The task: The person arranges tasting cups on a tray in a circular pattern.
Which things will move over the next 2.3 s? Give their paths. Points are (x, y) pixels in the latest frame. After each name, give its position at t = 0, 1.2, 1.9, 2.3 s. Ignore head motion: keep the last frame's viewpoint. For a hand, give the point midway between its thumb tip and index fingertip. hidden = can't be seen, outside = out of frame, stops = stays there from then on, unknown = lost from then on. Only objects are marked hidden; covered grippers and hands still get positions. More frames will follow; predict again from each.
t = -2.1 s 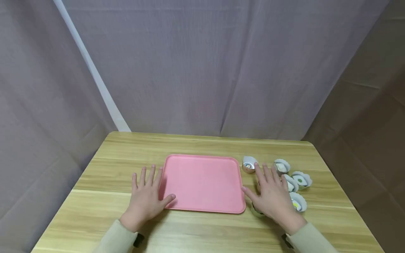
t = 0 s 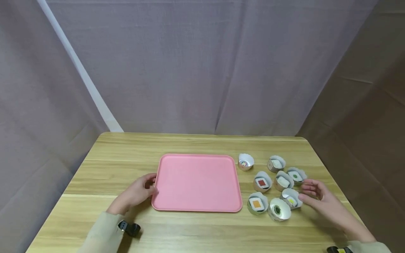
paper cup with yellow-centered sushi: (291, 200) (292, 201) (295, 199) (299, 192)
right hand: (307, 186) (293, 199) (297, 198) (302, 191)

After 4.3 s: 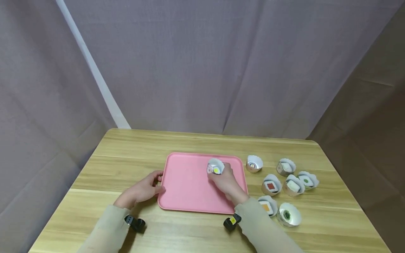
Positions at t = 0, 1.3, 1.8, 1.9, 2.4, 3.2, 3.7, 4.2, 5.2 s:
paper cup with yellow-centered sushi: (216, 168) (209, 163) (206, 160) stops
right hand: (220, 170) (216, 164) (215, 163) (214, 163) (214, 164) (232, 165) (268, 181) (291, 195) (291, 211)

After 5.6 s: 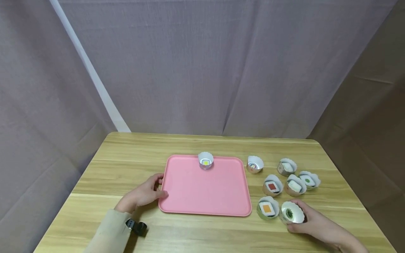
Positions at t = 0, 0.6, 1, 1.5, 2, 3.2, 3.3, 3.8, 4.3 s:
paper cup with leafy green sushi: (292, 214) (297, 209) (290, 192) (247, 184) (224, 179) (219, 171) stops
right hand: (293, 213) (297, 206) (288, 190) (248, 184) (229, 180) (226, 171) stops

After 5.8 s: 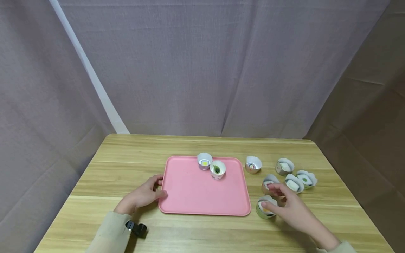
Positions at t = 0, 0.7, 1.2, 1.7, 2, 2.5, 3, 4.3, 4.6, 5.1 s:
paper cup with orange-centered sushi: (266, 208) (266, 208) (267, 207) (267, 208) (266, 207) (258, 203) (239, 190) (227, 183) stops
right hand: (271, 193) (270, 202) (270, 207) (269, 207) (268, 207) (260, 202) (241, 189) (232, 183) stops

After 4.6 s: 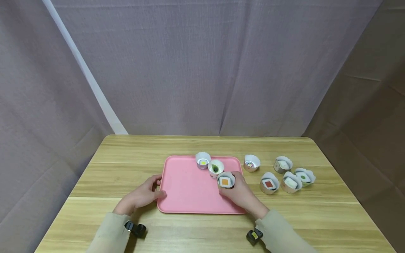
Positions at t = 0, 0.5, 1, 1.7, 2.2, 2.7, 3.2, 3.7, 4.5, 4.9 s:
paper cup with red-centered sushi: (270, 183) (270, 183) (270, 183) (270, 183) (270, 183) (267, 184) (266, 187) (264, 187) (240, 193) (231, 199)
right hand: (230, 181) (229, 182) (238, 179) (276, 173) (274, 175) (271, 178) (268, 181) (268, 184) (243, 190) (233, 197)

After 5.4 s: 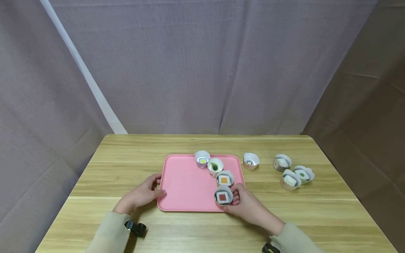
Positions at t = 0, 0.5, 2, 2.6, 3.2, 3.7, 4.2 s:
paper cup with plain white sushi: (290, 180) (290, 180) (290, 180) (290, 179) (280, 176) (276, 179) (276, 180)
right hand: (232, 200) (226, 199) (295, 178) (297, 177) (288, 178) (277, 181) (274, 182)

